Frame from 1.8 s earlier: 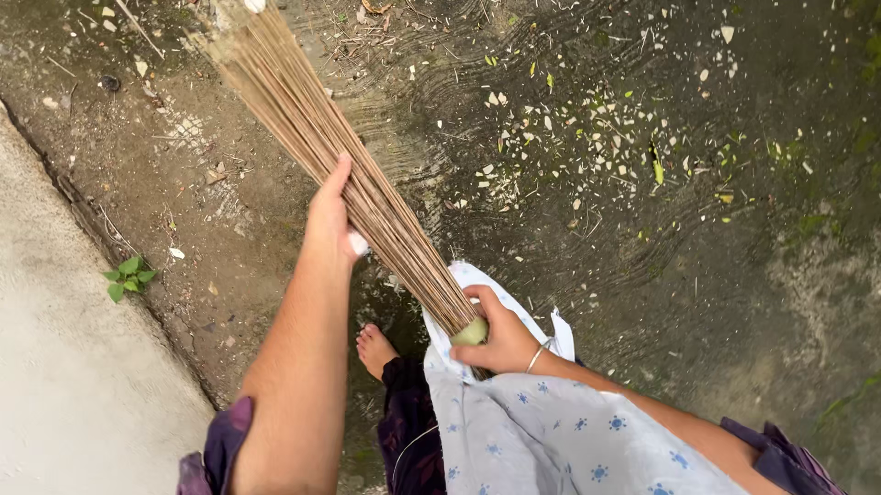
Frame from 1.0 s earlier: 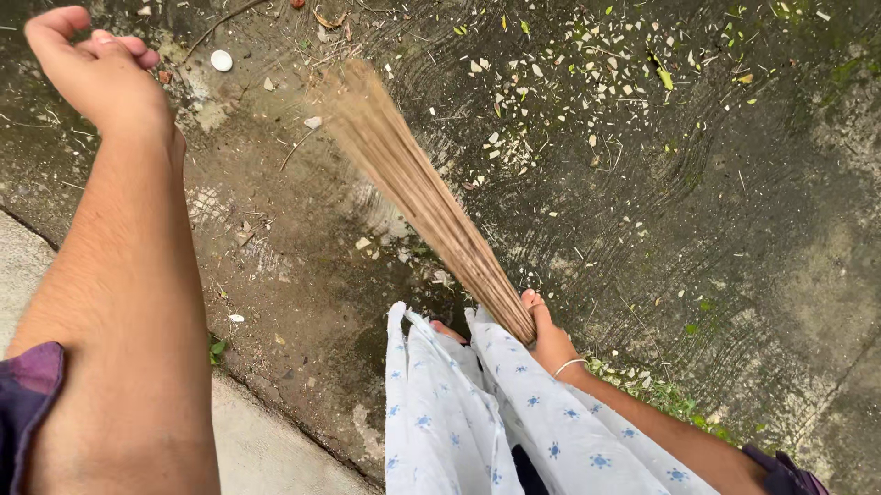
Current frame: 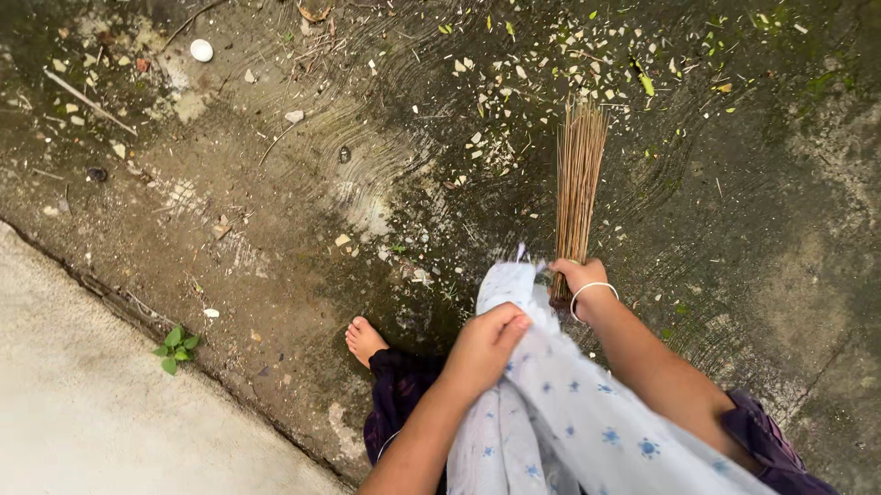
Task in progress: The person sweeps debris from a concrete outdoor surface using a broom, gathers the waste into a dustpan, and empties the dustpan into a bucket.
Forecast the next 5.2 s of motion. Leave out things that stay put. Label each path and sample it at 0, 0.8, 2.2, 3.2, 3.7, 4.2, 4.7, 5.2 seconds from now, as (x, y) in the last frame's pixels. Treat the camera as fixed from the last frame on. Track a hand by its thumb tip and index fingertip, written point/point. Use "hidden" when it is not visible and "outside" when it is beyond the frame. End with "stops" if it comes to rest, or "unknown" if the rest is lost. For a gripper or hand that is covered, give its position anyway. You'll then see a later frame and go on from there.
stick broom: (577, 195) (408, 196) (383, 159) (536, 134) (402, 134) (494, 162) (570, 136) (471, 106)
left hand: (526, 323)/(523, 329) (344, 401)/(343, 401) (384, 477)/(391, 471) (257, 81)/(271, 83) (251, 64)/(265, 67) (260, 63)/(272, 64) (295, 39)/(305, 43) (394, 3)/(396, 11)
right hand: (553, 266)/(561, 267) (391, 281)/(423, 258) (362, 252)/(393, 224) (515, 220)/(537, 203) (395, 212)/(428, 182) (455, 196)/(473, 199) (519, 189)/(543, 185) (448, 177)/(481, 164)

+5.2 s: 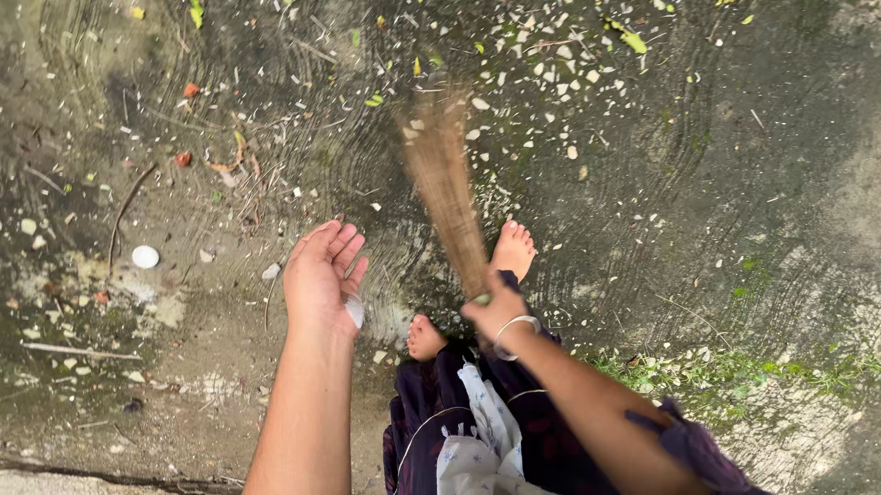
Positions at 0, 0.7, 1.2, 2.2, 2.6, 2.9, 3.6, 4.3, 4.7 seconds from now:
stick broom: (452, 206) (547, 164) (732, 168) (460, 220) (647, 217) (461, 199) (629, 127) (671, 69) (715, 10)
left hand: (328, 228)/(333, 223) (388, 146)/(388, 144) (365, 147)/(368, 144) (330, 161)/(338, 157) (346, 130)/(350, 128) (409, 83)/(412, 83) outside outside outside
right hand: (465, 308)/(490, 263) (540, 260)/(560, 232) (679, 240)/(693, 233) (481, 308)/(501, 264) (610, 253)/(610, 266) (501, 296)/(517, 250) (636, 226)/(647, 202) (672, 162)/(695, 140) (731, 148)/(761, 99)

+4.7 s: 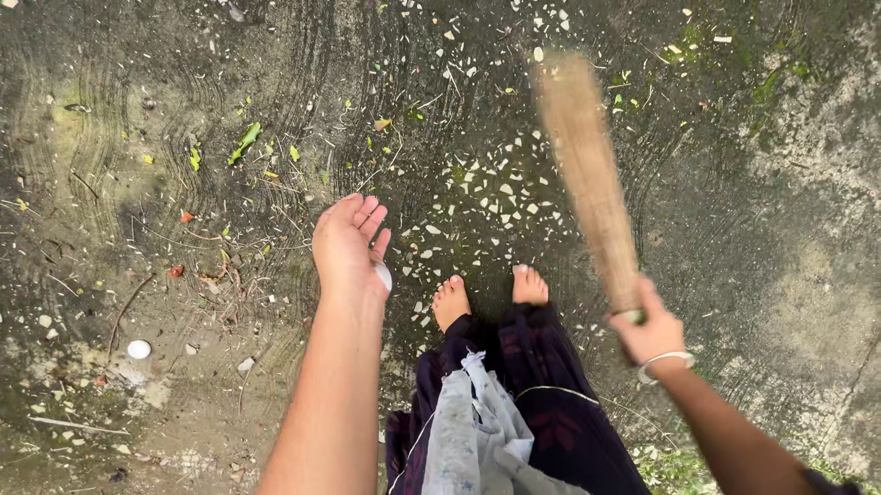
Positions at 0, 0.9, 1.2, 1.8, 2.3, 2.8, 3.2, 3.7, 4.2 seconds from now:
stick broom: (599, 199) (474, 149) (721, 135) (522, 164) (497, 205) (606, 250) (403, 234) (432, 233) (387, 322)
left hand: (353, 198)/(356, 194) (405, 177)/(408, 175) (389, 198)/(391, 195) (374, 248)/(377, 241) (352, 289)/(355, 282) (308, 346)/(314, 335) (294, 369)/(301, 358) (303, 365)/(309, 355) (288, 378)/(293, 371)
right hand: (609, 317)/(637, 275) (547, 238)/(547, 191) (697, 203)/(714, 189) (563, 266)/(580, 222) (526, 287)/(532, 253) (585, 267)/(592, 270) (463, 321)/(463, 288) (468, 287)/(470, 264) (406, 369)/(407, 342)

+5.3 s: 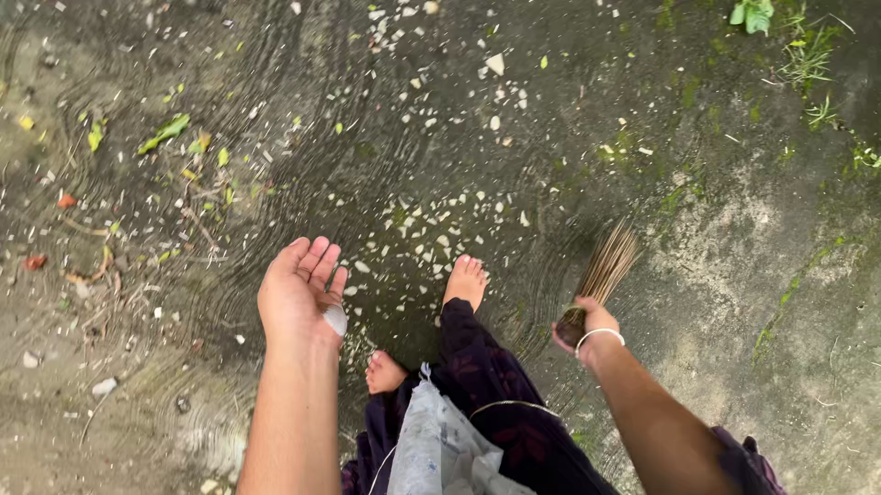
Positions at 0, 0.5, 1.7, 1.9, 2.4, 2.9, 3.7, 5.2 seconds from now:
stick broom: (597, 282) (579, 156) (462, 106) (343, 141) (395, 193) (558, 185) (671, 42) outside
left hand: (297, 246)/(305, 239) (364, 134)/(366, 133) (203, 235)/(214, 227) (151, 230)/(165, 223) (126, 249)/(142, 241) (147, 216)/(161, 210) (189, 48)/(201, 50) (117, 175)/(124, 184)
right hand: (571, 301)/(573, 305) (563, 250)/(571, 232) (472, 177)/(487, 166) (397, 222)/(406, 186) (399, 257)/(409, 255) (542, 200)/(544, 214) (670, 88)/(677, 103) outside

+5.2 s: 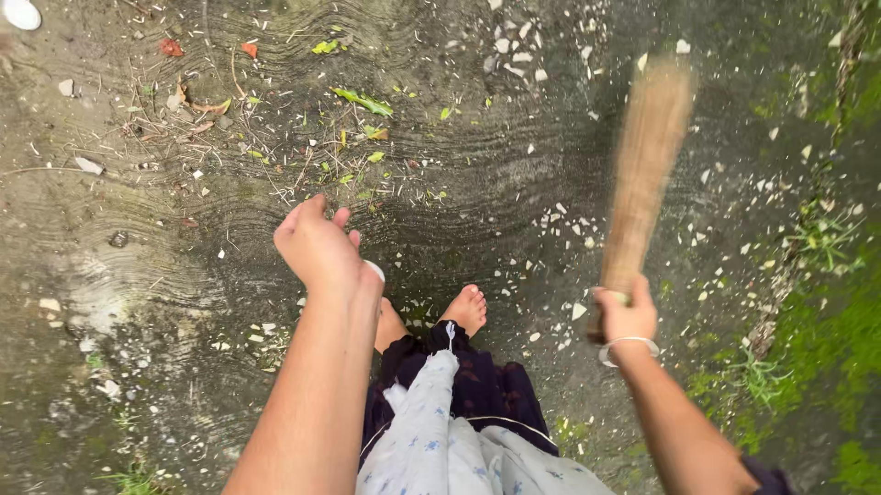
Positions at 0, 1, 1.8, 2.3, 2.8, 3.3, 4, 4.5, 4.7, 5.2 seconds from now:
stick broom: (637, 195) (417, 214) (227, 288) (320, 191) (271, 317) (321, 314) (413, 255) (294, 294) (316, 207) (201, 298)
left hand: (319, 201)/(313, 198) (85, 295)/(95, 279) (308, 493)/(340, 494) (315, 479)/(331, 473) (314, 466)/(327, 471) (398, 493)/(389, 465) outside (254, 376)/(258, 368) (55, 368)/(70, 349) outside
right hand: (599, 288)/(625, 272) (437, 273)/(463, 246) (338, 352)/(336, 299) (374, 278)/(391, 229) (354, 361)/(363, 317) (418, 371)/(420, 321) (484, 323)/(487, 275) (371, 346)/(385, 309) (372, 309)/(399, 280) (279, 361)/(294, 315)

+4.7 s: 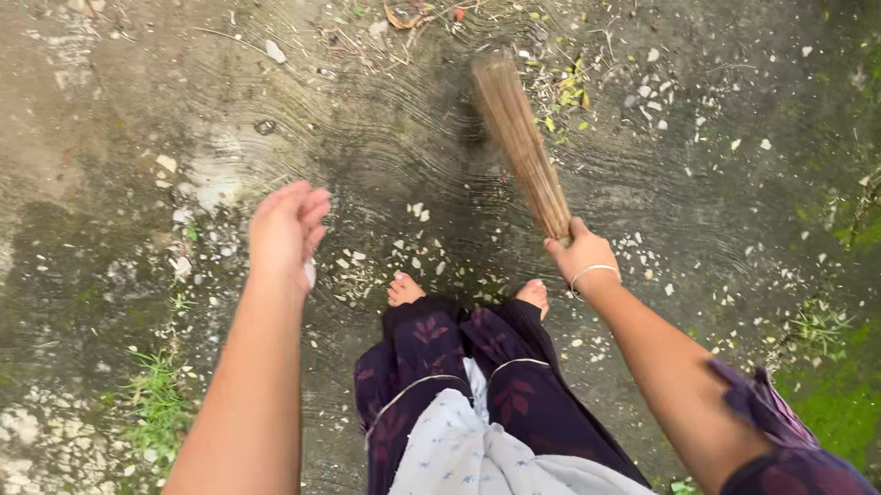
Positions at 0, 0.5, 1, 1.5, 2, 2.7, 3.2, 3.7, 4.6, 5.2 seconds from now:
stick broom: (523, 148) (375, 195) (316, 184) (428, 100) (417, 82) (355, 49) (185, 100) (140, 84) outside outside
left hand: (297, 197)/(304, 188) (107, 185)/(120, 180) (21, 120)/(51, 117) (21, 20)/(51, 26) (8, 4)/(41, 14) outside outside outside outside outside
right hand: (541, 246)/(564, 231) (434, 269)/(450, 237) (391, 261)/(404, 224) (448, 211)/(479, 182) (438, 175)/(469, 154) (372, 145)/(405, 128) (277, 172)/(294, 138) (224, 163)/(242, 121) (74, 113)/(87, 79) (101, 128)/(113, 90)

